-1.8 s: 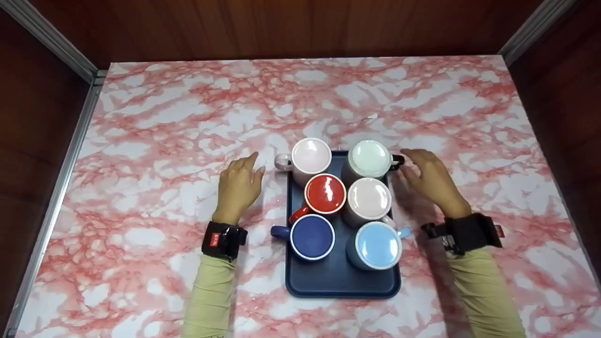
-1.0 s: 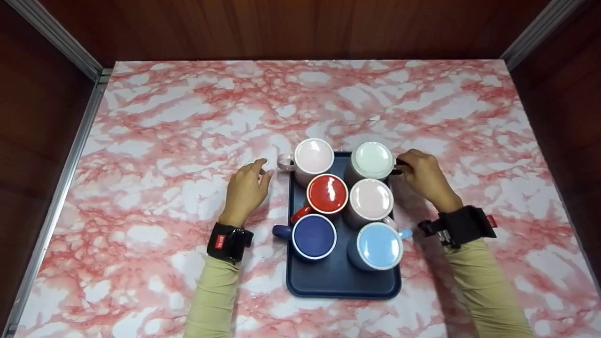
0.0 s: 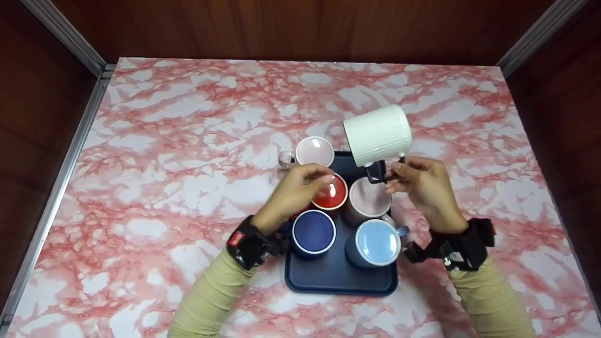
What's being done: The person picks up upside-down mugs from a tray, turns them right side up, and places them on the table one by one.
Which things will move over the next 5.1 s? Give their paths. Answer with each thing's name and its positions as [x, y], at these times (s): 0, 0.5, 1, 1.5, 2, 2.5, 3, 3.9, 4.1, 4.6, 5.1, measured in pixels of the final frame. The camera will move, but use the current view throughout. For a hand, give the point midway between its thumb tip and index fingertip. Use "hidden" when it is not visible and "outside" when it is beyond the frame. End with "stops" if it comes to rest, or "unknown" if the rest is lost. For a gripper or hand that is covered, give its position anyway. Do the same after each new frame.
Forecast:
white ribbed mug with black handle: [377, 136] [367, 141] [356, 137] [279, 108] [255, 125] [261, 124] stops
pink mug: [315, 155] [315, 155] [315, 155] [315, 155] [315, 155] [315, 155] [315, 155] [316, 157] [318, 157] [314, 148] [335, 132]
left hand: [338, 174] [356, 167] [347, 163] [284, 135] [264, 141] [267, 140] [265, 142] [298, 163] [303, 166] [302, 153] [314, 142]
right hand: [396, 163] [380, 170] [371, 174] [418, 157] [413, 166] [413, 167] [407, 170] [393, 173] [389, 175] [383, 180] [356, 189]

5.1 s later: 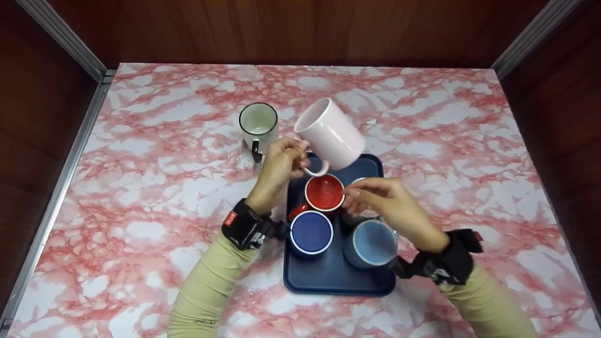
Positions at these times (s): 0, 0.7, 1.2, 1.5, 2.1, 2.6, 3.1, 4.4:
pink mug: [331, 133] [357, 138] [353, 132] [339, 115] [308, 113] [300, 117] [295, 120] [295, 123]
left hand: [311, 143] [336, 155] [341, 158] [311, 147] [267, 164] [262, 171] [262, 173] [318, 162]
right hand: [352, 189] [360, 172] [360, 165] [345, 147] [316, 126] [308, 126] [301, 135] [372, 131]

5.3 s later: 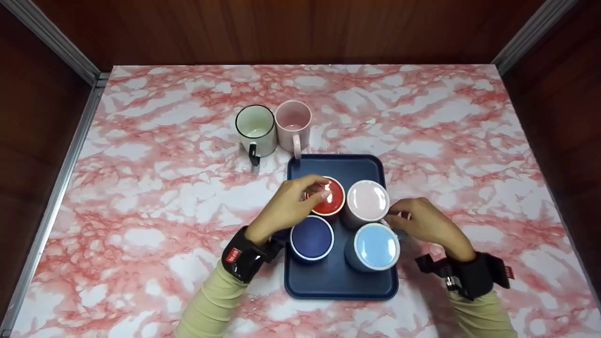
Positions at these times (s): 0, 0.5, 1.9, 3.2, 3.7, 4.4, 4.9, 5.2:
pink mug: [366, 204] [366, 201] [380, 161] [336, 114] [332, 124] stops
left hand: [334, 186] [309, 183] [359, 192] [331, 134] [329, 137] [332, 139] [327, 148] [314, 166]
right hand: [389, 218] [395, 216] [394, 186] [422, 172] [423, 173] [425, 180] [420, 177] [416, 177]

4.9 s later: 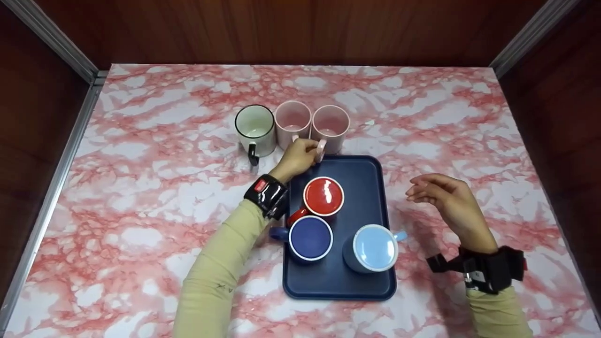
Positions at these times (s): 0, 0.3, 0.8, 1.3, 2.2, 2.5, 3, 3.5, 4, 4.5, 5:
red mug: [323, 199] [323, 199] [323, 199] [324, 194] [322, 184] [324, 176] [353, 149] [366, 139] [377, 133] [399, 114] [390, 117]
left hand: [326, 149] [314, 167] [306, 212] [306, 205] [307, 188] [311, 177] [334, 157] [346, 150] [363, 156] [343, 140] [300, 147]
right hand: [419, 178] [415, 178] [403, 179] [387, 188] [384, 185] [381, 184] [362, 189] [360, 173] [382, 166] [405, 146] [394, 138]

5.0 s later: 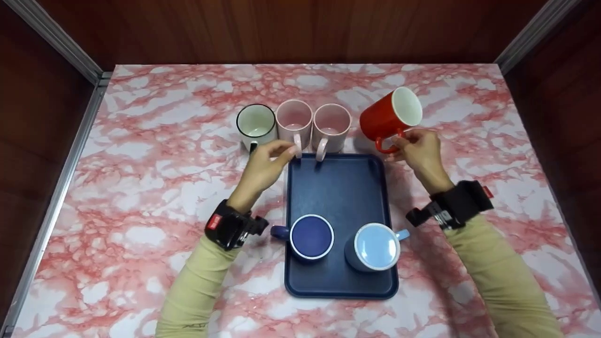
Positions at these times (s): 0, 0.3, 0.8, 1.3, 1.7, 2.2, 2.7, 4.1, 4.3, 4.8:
red mug: [391, 115] [379, 120] [368, 128] stops
light blue mug: [374, 248] [374, 248] [374, 248] [374, 248] [374, 248] [374, 248] [374, 248] [378, 164] [372, 159] [375, 154]
left hand: [300, 146] [276, 162] [261, 173] [266, 179] [273, 180] [302, 181] [325, 187] [342, 190] [359, 191] [368, 177]
right hand: [396, 136] [386, 137] [376, 143] [374, 148] [388, 173] [399, 226] [404, 240] [395, 193] [388, 190] [388, 186]

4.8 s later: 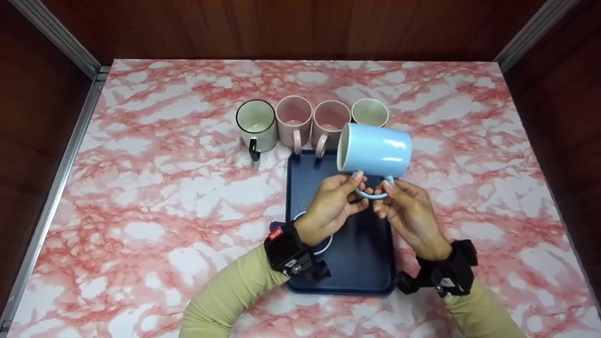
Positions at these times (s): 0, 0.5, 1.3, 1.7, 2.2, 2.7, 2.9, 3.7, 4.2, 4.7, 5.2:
light blue mug: [375, 150] [384, 152] [410, 146] [412, 143] [408, 134] [409, 126] stops
left hand: [367, 173] [383, 173] [411, 163] [415, 162] [411, 156] [415, 145] [413, 138] [408, 172] [367, 184] [305, 205] [290, 226]
right hand: [387, 183] [403, 182] [436, 177] [436, 177] [435, 178] [435, 177] [435, 176] [411, 185] [383, 201] [359, 209] [350, 213]

